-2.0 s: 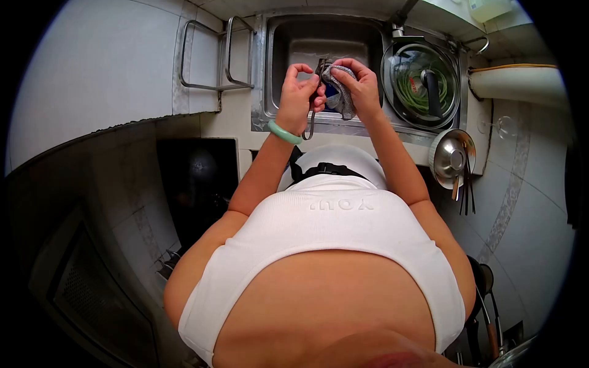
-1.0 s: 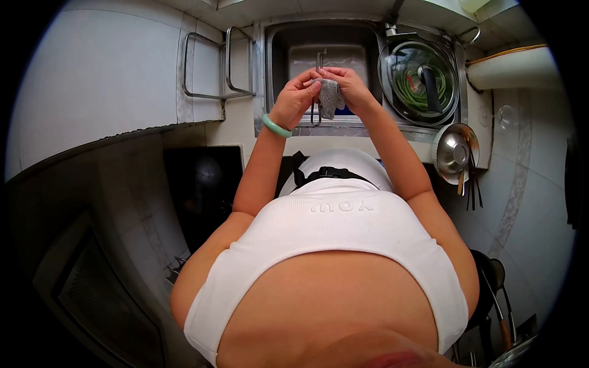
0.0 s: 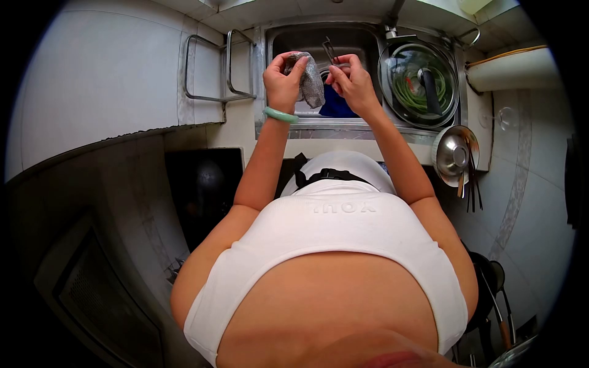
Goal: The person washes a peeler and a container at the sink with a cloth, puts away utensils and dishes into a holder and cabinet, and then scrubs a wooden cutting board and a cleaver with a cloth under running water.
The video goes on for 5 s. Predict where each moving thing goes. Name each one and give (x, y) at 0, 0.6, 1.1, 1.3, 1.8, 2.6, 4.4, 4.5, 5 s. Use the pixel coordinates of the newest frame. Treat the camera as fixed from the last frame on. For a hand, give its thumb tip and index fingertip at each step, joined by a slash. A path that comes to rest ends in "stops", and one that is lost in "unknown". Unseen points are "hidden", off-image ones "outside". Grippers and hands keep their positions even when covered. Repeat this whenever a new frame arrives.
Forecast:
metal vegetable peeler: (337, 70) (332, 81) (329, 78) (327, 77) (325, 88) (319, 85) hidden hidden (309, 86)
gray mesh scouring cloth: (309, 79) (304, 82) (303, 88) (303, 87) (257, 78) (290, 80) (272, 88) stops
left hand: (305, 56)/(300, 52) (297, 58)/(295, 54) (306, 69)/(303, 62) (307, 73)/(305, 66) (294, 72)/(298, 66) (294, 73)/(295, 69) (279, 81)/(288, 74) (274, 78)/(283, 72) (282, 78)/(287, 72)
right hand: (330, 66)/(336, 62) (322, 74)/(325, 72) (326, 78)/(333, 71) (326, 80)/(332, 73) (328, 89)/(334, 85) (327, 87)/(328, 93) unknown

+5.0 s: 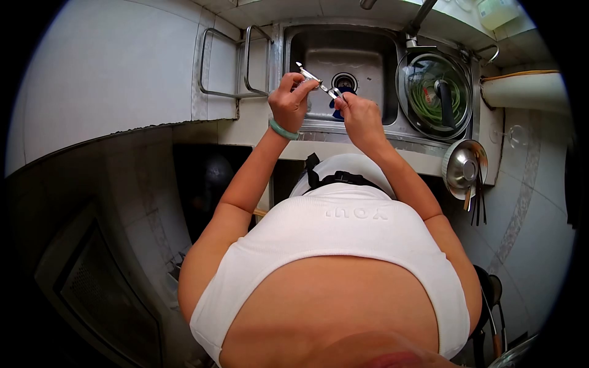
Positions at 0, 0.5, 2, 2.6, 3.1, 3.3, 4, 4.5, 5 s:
metal vegetable peeler: (331, 92) (332, 89) (344, 81) (345, 80) (340, 79) (340, 78) (336, 73) (337, 58) (347, 48)
gray mesh scouring cloth: (295, 88) (299, 91) (288, 101) (342, 106) (331, 96) (340, 103) (332, 98) (342, 77) (359, 53)
left hand: (304, 81)/(311, 76) (301, 77)/(307, 71) (330, 85)/(340, 79) (338, 92)/(347, 86) (330, 84)/(341, 79) (338, 93)/(348, 88) (320, 60)/(334, 59) (329, 46)/(339, 49) (338, 30)/(348, 32)
right hand: (340, 96)/(340, 104) (339, 94)/(341, 101) (348, 93)/(364, 62) (355, 92)/(370, 66) (353, 91)/(368, 67) (355, 89)/(368, 66) (353, 78)/(341, 77) (410, 57)/(419, 47) (427, 48)/(431, 55)

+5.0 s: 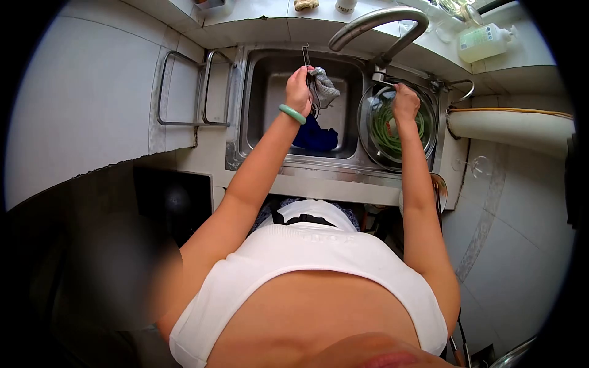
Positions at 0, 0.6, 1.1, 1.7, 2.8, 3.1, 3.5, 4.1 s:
metal vegetable peeler: (310, 83) (303, 71) (300, 88) (292, 109) (300, 91) (299, 93) (291, 99) (280, 107)
gray mesh scouring cloth: (323, 88) (314, 86) (321, 92) (313, 91) (333, 110) (328, 142) (341, 122) (371, 81)
left hand: (303, 63)/(314, 65) (290, 56)/(303, 63) (294, 76)/(304, 79) (291, 89)/(299, 90) (300, 77)/(308, 75) (299, 81)/(309, 78) (293, 87)/(307, 82) (281, 98)/(293, 92)
right hand: (396, 82)/(399, 88) (322, 86)/(317, 83) (332, 87)/(329, 81) (316, 76)/(315, 72) (328, 107)/(330, 103) (326, 139)/(327, 133) (342, 107)/(352, 100) (378, 69)/(382, 77)

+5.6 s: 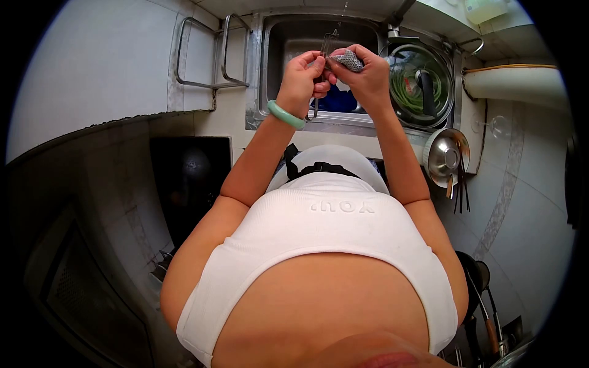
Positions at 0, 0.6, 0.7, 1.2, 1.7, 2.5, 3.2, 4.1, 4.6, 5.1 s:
metal vegetable peeler: (322, 75) (324, 79) (319, 75) (325, 75) (318, 75) (319, 82) (325, 72) (319, 78) (311, 54) outside
gray mesh scouring cloth: (347, 62) (350, 69) (347, 70) (345, 69) (343, 64) (349, 58) (356, 58) (360, 62) (359, 58) (350, 80)
left hand: (323, 55)/(332, 59) (324, 58)/(333, 60) (321, 57)/(327, 58) (326, 62)/(329, 60) (322, 59)/(324, 57) (324, 60)/(332, 67) (329, 60)/(339, 60) (326, 57)/(344, 59) (314, 46)/(322, 46) outside
right hand: (333, 60)/(338, 56) (341, 65)/(342, 57) (341, 66)/(343, 56) (332, 62)/(335, 55) (339, 55)/(345, 49) (341, 52)/(342, 40) (350, 50)/(352, 43) (354, 55)/(353, 48) (353, 46)/(353, 48) (344, 72)/(345, 71)

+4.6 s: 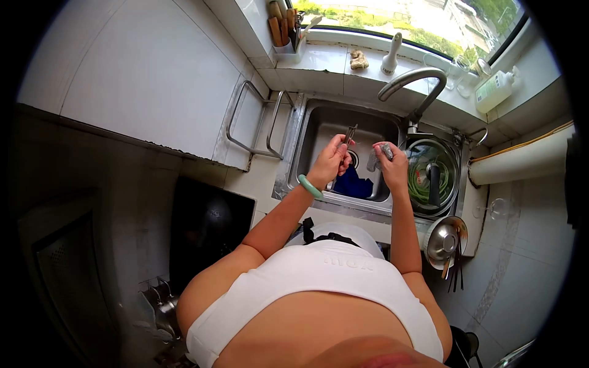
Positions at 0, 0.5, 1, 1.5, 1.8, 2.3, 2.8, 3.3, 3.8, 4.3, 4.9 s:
metal vegetable peeler: (343, 147) (271, 23) (280, 40) hidden hidden hidden hidden hidden hidden hidden hidden
gray mesh scouring cloth: (379, 155) (370, 172) (382, 182) (371, 173) (360, 171) (357, 171) (365, 155) (382, 138) (424, 72) (422, 84) (422, 84)
left hand: (347, 142)/(353, 142) (277, 21)/(275, 20) (277, 30)/(272, 29) (362, 156)/(369, 138) (352, 168)/(353, 164) (357, 170)/(360, 165) (357, 140)/(359, 146) (377, 134)/(381, 130) (410, 46)/(403, 30) (378, 70)/(376, 56) (504, 341)/(506, 340)
right hand: (376, 144)/(377, 145) (366, 165)/(366, 164) (378, 172)/(379, 172) (382, 163)/(378, 162) (373, 177)/(379, 173) (359, 189)/(365, 172) (380, 173)/(382, 165) (389, 155)/(407, 133) (442, 87)/(439, 85) (384, 179)/(395, 166) outside

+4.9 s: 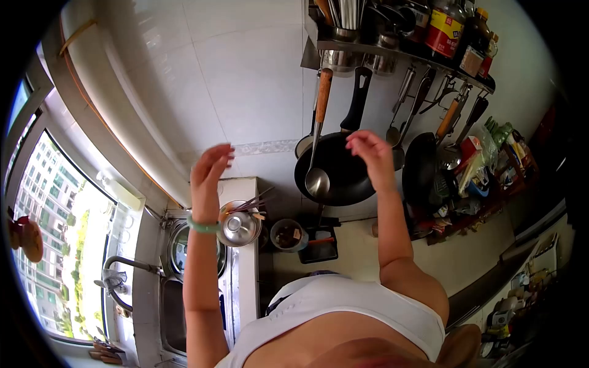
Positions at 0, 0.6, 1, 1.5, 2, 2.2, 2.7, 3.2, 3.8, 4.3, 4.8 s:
small clear plastic container: hidden hidden hidden (332, 71) (334, 76) (332, 77) (324, 88) (254, 122) (189, 314) (190, 327) (190, 333)
left hand: (223, 156)/(229, 145) (326, 56)/(328, 58) (320, 55)/(323, 57) (317, 53)/(319, 55) (321, 62)/(319, 57) (318, 61)/(317, 58) (308, 76)/(311, 68) (246, 128)/(248, 110) (195, 319)/(181, 312) (193, 328)/(183, 325) (193, 331)/(182, 329)
right hand: (351, 141)/(346, 137) (359, 74)/(345, 76) (353, 70)/(342, 67) (354, 65)/(343, 67) (353, 69)/(345, 71) (352, 70)/(345, 73) (339, 80)/(330, 83) (375, 125)/(374, 113) (241, 269)/(235, 267) (223, 317)/(218, 319) (218, 311)/(214, 314)

